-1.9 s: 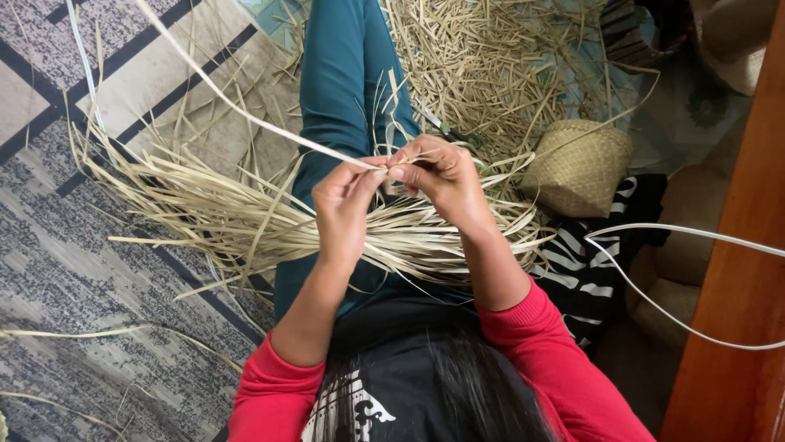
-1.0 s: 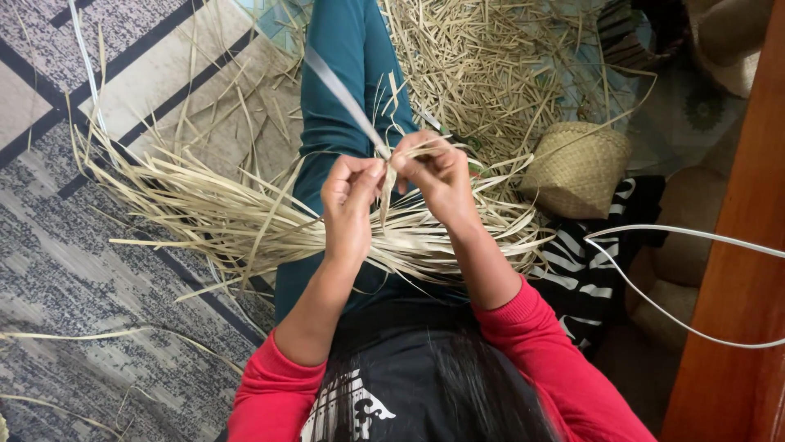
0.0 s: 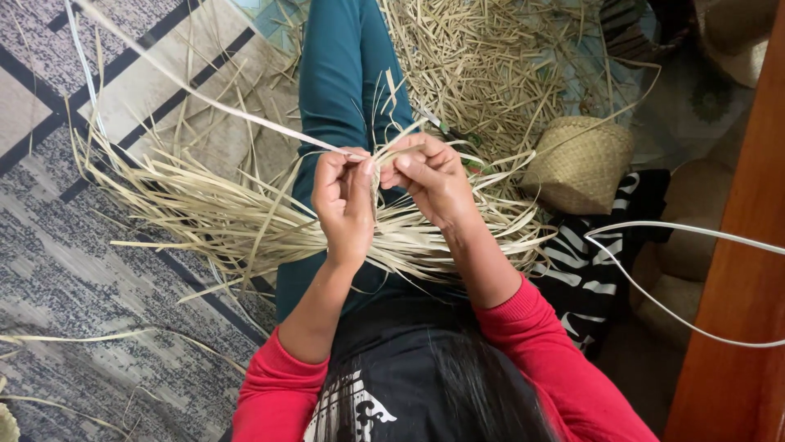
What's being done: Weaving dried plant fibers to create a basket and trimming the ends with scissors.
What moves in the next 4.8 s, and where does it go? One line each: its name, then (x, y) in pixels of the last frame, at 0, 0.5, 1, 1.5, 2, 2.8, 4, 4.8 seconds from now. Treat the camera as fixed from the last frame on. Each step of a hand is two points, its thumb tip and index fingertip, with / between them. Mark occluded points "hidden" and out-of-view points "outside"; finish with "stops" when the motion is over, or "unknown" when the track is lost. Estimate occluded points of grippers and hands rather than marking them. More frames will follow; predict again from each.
braided dried fiber strip: (375, 169) (386, 170) (383, 121) (390, 102) (380, 112) (359, 108) (376, 153) (374, 154)
scissors with gray and green handles: (444, 129) (444, 129) (444, 129) (454, 133) (462, 131) (615, 64) (440, 157) (435, 149)
left hand: (364, 162)/(361, 163) (376, 166)/(375, 161) (372, 120)/(358, 97) (390, 113)/(385, 98) (378, 121)/(378, 106) (358, 115)/(358, 99) (364, 166)/(360, 118) (364, 167)/(357, 120)
right hand: (399, 161)/(394, 150) (388, 186)/(392, 158) (486, 106)/(483, 102) (458, 139)/(472, 130) (465, 140)/(470, 130) (572, 113)/(617, 79) (457, 173)/(448, 135) (454, 161)/(443, 129)

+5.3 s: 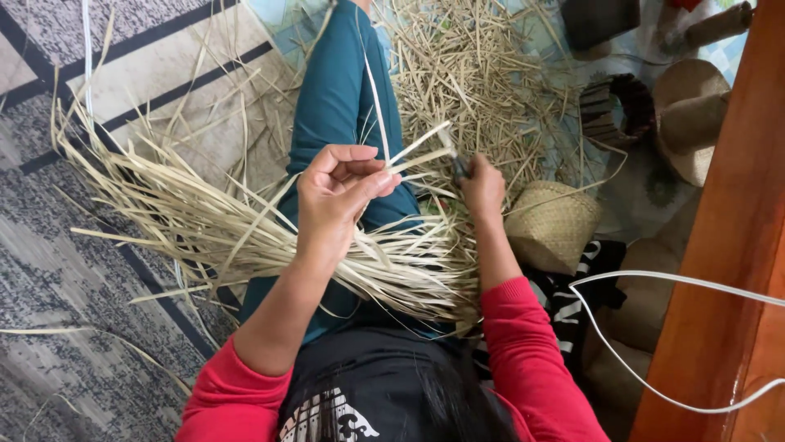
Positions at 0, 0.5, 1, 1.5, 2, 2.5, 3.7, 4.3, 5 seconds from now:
braided dried fiber strip: (391, 171) (399, 164) (422, 179) (418, 177) (407, 172) (407, 183) (402, 201) (395, 175) (397, 185)
left hand: (389, 177)/(373, 151) (402, 164)/(394, 150) (423, 185)/(418, 190) (412, 186)/(407, 178) (398, 173)/(395, 170) (405, 185)/(403, 166) (397, 198)/(403, 190) (391, 174)/(390, 169) (399, 190)/(393, 180)
right hand: (460, 180)/(471, 173) (430, 155)/(425, 142) (420, 181)/(423, 175) (416, 174)/(417, 177) (416, 181)/(418, 177) (406, 187)/(411, 181) (404, 200)/(407, 200) (401, 170)/(397, 175) (403, 193)/(403, 189)

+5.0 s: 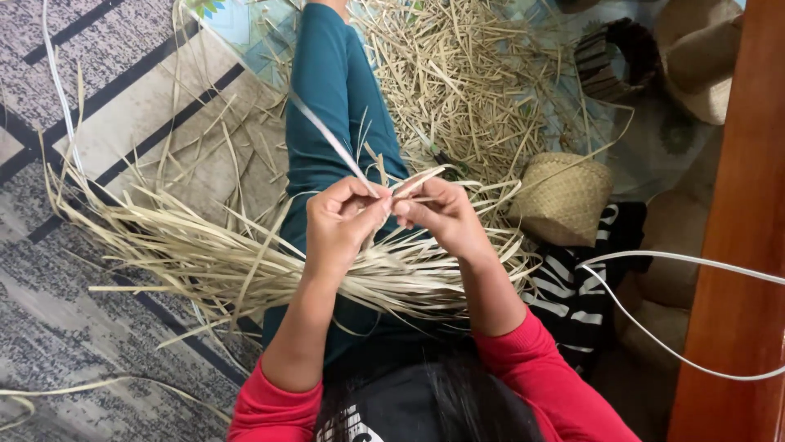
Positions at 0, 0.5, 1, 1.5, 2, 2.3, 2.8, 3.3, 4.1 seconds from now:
braided dried fiber strip: (388, 200) (408, 201) (403, 203) (397, 209) (393, 214) (385, 212) (393, 215) (401, 224) (337, 188)
left hand: (391, 204)/(383, 196) (405, 208)/(401, 209) (400, 205)/(404, 211) (390, 211)/(393, 222) (395, 215)/(395, 227) (388, 214)/(390, 226) (398, 219)/(401, 231) (402, 228)/(405, 237) (299, 149)/(309, 142)
right hand: (395, 208)/(395, 203) (416, 197)/(416, 195) (412, 202)/(408, 191) (402, 212)/(406, 184) (404, 204)/(404, 207) (397, 206)/(396, 208) (401, 203)/(399, 206) (436, 136)/(441, 144) (375, 234)/(375, 225)

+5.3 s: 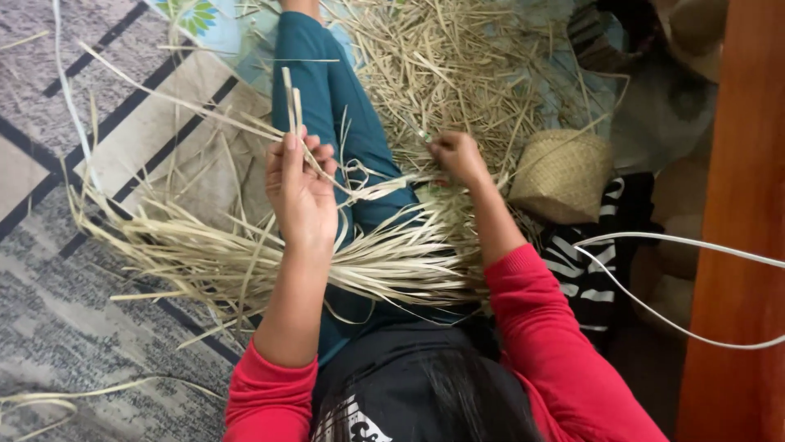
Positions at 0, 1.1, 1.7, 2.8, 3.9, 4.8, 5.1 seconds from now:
braided dried fiber strip: (329, 178) (343, 157) (370, 196) (369, 179) (377, 185) (374, 193) (369, 203)
left hand: (289, 139)/(297, 135) (301, 125)/(308, 125) (349, 184)/(354, 185) (370, 173)/(365, 183) (382, 191)/(372, 186) (370, 192)/(370, 187) (368, 201)/(358, 190)
right hand: (431, 147)/(430, 145) (385, 176)/(374, 174) (393, 166)/(371, 145) (371, 174)/(370, 172) (385, 191)/(387, 177) (370, 188)/(366, 188) (363, 205)/(363, 205)

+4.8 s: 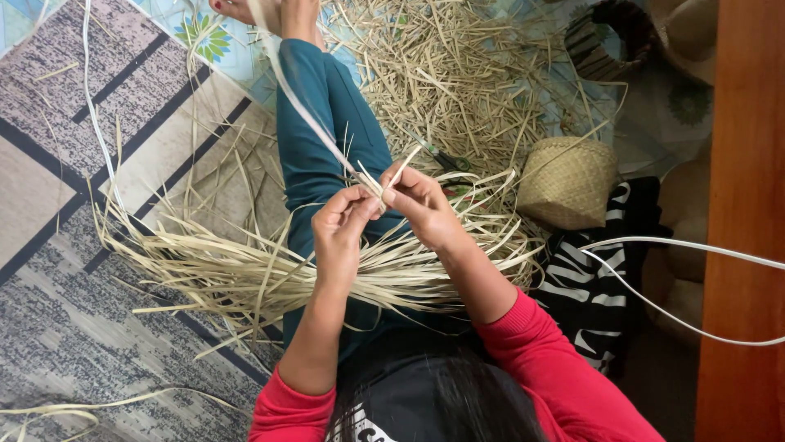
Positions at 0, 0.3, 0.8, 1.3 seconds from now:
right hand: (377, 194)/(374, 194) (371, 209)/(371, 210) (383, 193)/(391, 197) (377, 202)/(379, 201)

